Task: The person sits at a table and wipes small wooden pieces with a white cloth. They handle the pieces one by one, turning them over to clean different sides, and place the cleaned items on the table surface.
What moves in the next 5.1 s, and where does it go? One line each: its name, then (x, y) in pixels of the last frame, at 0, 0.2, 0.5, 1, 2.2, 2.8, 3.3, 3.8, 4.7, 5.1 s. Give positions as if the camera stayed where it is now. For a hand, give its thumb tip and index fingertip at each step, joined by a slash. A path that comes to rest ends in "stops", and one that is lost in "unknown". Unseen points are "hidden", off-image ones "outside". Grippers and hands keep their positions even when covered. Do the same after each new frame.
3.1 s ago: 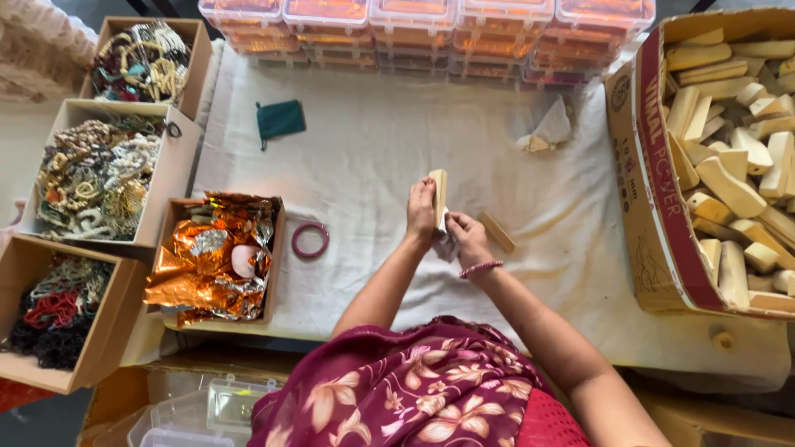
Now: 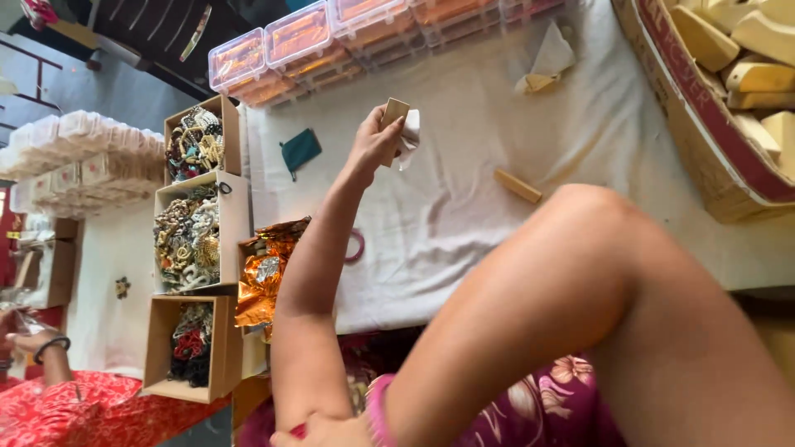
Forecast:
small pale wooden piece: (393, 129) (404, 138) (413, 142) (439, 160) (443, 193) (440, 185) (445, 194) (440, 194) (430, 194) (430, 194)
small pale wooden piece: (518, 186) (518, 186) (518, 186) (518, 186) (518, 186) (518, 186) (499, 190) (457, 186) (462, 204) (467, 210)
white wiping cloth: (409, 134) (419, 143) (429, 150) (455, 169) (442, 197) (443, 195) (512, 195) (459, 186) (467, 174) (460, 165)
left hand: (401, 116)/(401, 109) (412, 128)/(413, 121) (421, 135)/(423, 128) (440, 154)/(446, 147) (421, 177)/(450, 169) (411, 180)/(448, 168) (477, 194)/(464, 179) (448, 180)/(455, 166) (446, 181)/(467, 173) (439, 175)/(466, 172)

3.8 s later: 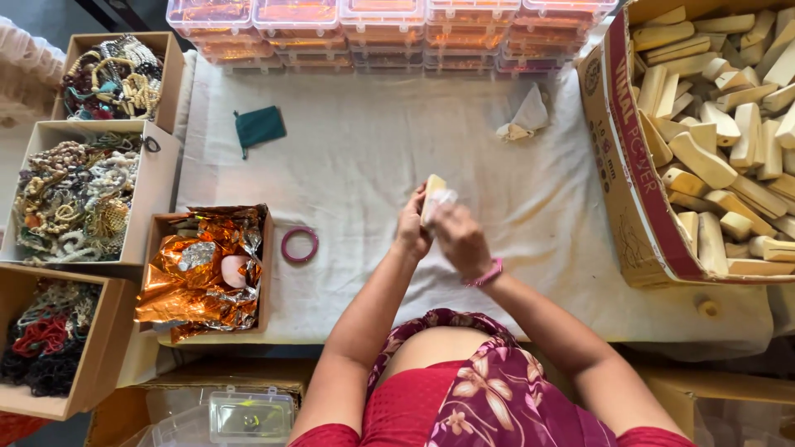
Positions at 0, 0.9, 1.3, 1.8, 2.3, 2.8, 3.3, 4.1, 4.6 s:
small pale wooden piece: (416, 205) (410, 205) (410, 205) (410, 205) (413, 198) (421, 227) (422, 221) (424, 205) hidden
small pale wooden piece: (432, 199) (435, 218) (436, 225) (438, 232) (457, 224) (472, 228) stops
white wiping cloth: (442, 202) (449, 190) (448, 181) (449, 191) (463, 207) (439, 209) (449, 201) (425, 220) (429, 214)
left hand: (424, 191)/(432, 177) (422, 191)/(441, 186) (420, 185)/(443, 186) (440, 209)/(447, 200) (422, 217)/(412, 185) (409, 199)/(432, 210) (398, 204)/(426, 207) (416, 204)/(419, 195) (397, 205)/(427, 214)
right hand: (436, 224)/(434, 209) (452, 210)/(442, 194) (433, 214)/(433, 189) (436, 213)/(442, 189) (461, 210)/(465, 207) (428, 231)/(425, 213) (429, 228)/(423, 208) (421, 241)/(419, 223) (418, 240)/(420, 222)

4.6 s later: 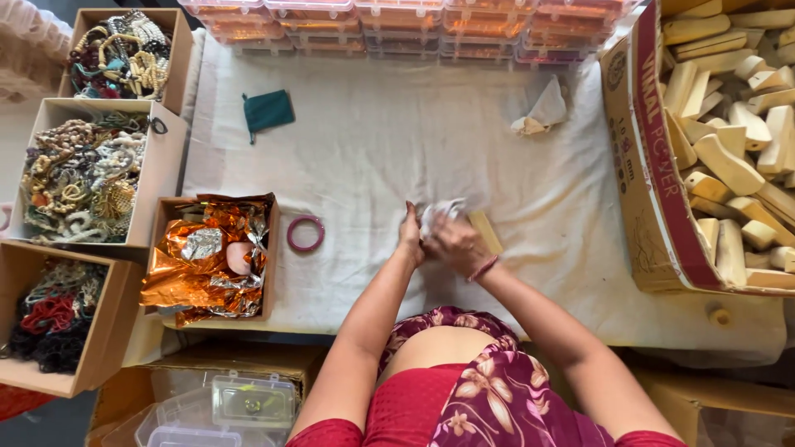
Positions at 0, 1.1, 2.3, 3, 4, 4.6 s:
small pale wooden piece: (486, 232) hidden (421, 222) (412, 227) (413, 200) (409, 197)
white wiping cloth: (440, 215) (477, 221) (415, 222) (425, 202) (416, 213) (422, 216)
left hand: (407, 202)/(437, 213) (409, 203)/(437, 209) (396, 191)/(424, 194) (395, 188)/(426, 190) (411, 191)/(416, 180) (408, 186)/(405, 171)
right hand: (427, 241)/(430, 222) (478, 242)/(478, 226) (425, 230)/(417, 212) (424, 221)/(416, 204) (417, 228)/(414, 212) (421, 221)/(413, 216)

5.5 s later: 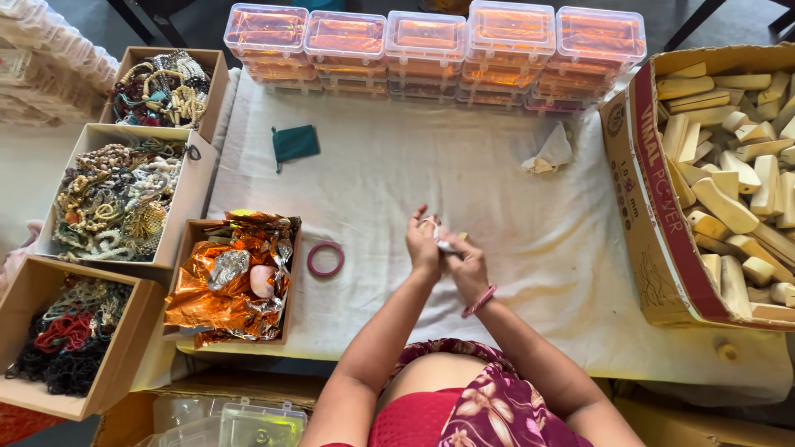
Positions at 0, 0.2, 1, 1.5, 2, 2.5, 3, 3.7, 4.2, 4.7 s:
small pale wooden piece: (461, 237) (461, 237) (434, 240) (430, 248) (428, 256) (434, 242) (430, 250) (428, 248) hidden hidden
small pale wooden piece: (422, 227) (419, 228) (486, 244) stops
white wiping cloth: (440, 236) (438, 237) (449, 244) (452, 234) (427, 237) (422, 249) (441, 231) (437, 222) (435, 232) (452, 209)
left hand: (433, 220)/(425, 204) (429, 223)/(430, 219) (405, 225)/(436, 231) (414, 229)/(435, 238) (422, 237)/(431, 244) (409, 229)/(430, 243) (409, 230)/(429, 243) (422, 233)/(432, 241) (427, 228)/(438, 239) (432, 214)/(446, 207)
right hand: (444, 252)/(438, 239) (444, 251)/(437, 236) (437, 272)/(427, 250) (443, 255)/(436, 239) (434, 246)/(432, 234) (424, 271)/(420, 252) (448, 246)/(438, 230) (439, 246)/(430, 226) (438, 255)/(429, 237) (436, 245)/(438, 217)

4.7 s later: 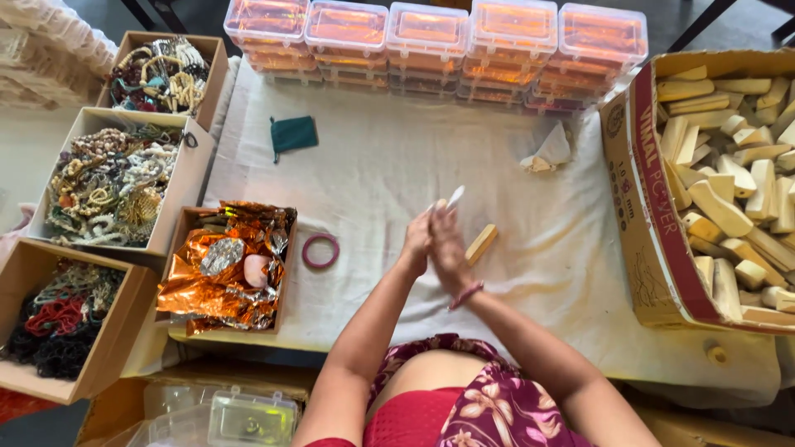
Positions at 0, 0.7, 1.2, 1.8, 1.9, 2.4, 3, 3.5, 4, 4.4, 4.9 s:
small pale wooden piece: hidden (448, 241) (450, 225) hidden hidden hidden hidden hidden hidden hidden hidden
small pale wooden piece: (481, 243) (481, 243) (481, 243) (451, 209) hidden hidden hidden (436, 205) (439, 234) (447, 217) (449, 233)
white wiping cloth: (450, 201) (458, 196) (485, 205) (438, 220) (451, 200) (452, 205) (447, 202) (439, 222) (452, 196) (454, 231) (471, 190)
left hand: (430, 205)/(444, 199) (450, 212)/(458, 208) (455, 210)/(450, 205) (436, 214)/(448, 205) (439, 214)/(451, 205) (432, 215)/(449, 209) (426, 206)/(451, 201) (434, 205)/(431, 189) (427, 205)/(452, 210) (437, 203)/(440, 193) (452, 211)/(465, 204)
right hand: (432, 237)/(435, 208) (459, 208)/(460, 188) (485, 201)/(491, 189) (423, 252)/(435, 220) (425, 244)/(440, 206) (444, 228)/(455, 203) (427, 239)/(428, 212) (426, 257)/(433, 224) (441, 225)/(438, 208) (448, 231)/(445, 221) (450, 220)/(465, 189)

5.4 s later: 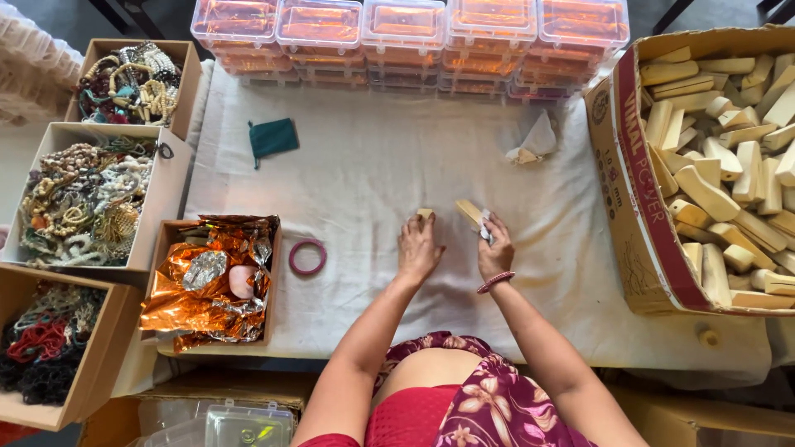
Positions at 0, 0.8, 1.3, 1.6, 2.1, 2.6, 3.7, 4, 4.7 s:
small pale wooden piece: (425, 217) (434, 215) (440, 214) (457, 248) (441, 229) (426, 210) (450, 247) (456, 257) hidden
white wiping cloth: (486, 226) (446, 210) (426, 232) (462, 207) (467, 202) (450, 225) (443, 216) (466, 212) (429, 210)
left hand: (436, 242)/(432, 214) (426, 215)/(440, 208) (430, 211)/(444, 202) (458, 226)/(465, 221) (450, 223)/(461, 221) (418, 203)/(422, 188) (438, 217)/(446, 220) (454, 233)/(464, 233) (431, 224)/(442, 222)
right hand: (482, 230)/(484, 217) (431, 232)/(438, 203) (432, 242)/(434, 213) (476, 200)/(472, 191) (453, 214)/(449, 203) (440, 250)/(438, 239) (442, 233)/(441, 213) (471, 216)/(472, 202) (436, 246)/(428, 229)

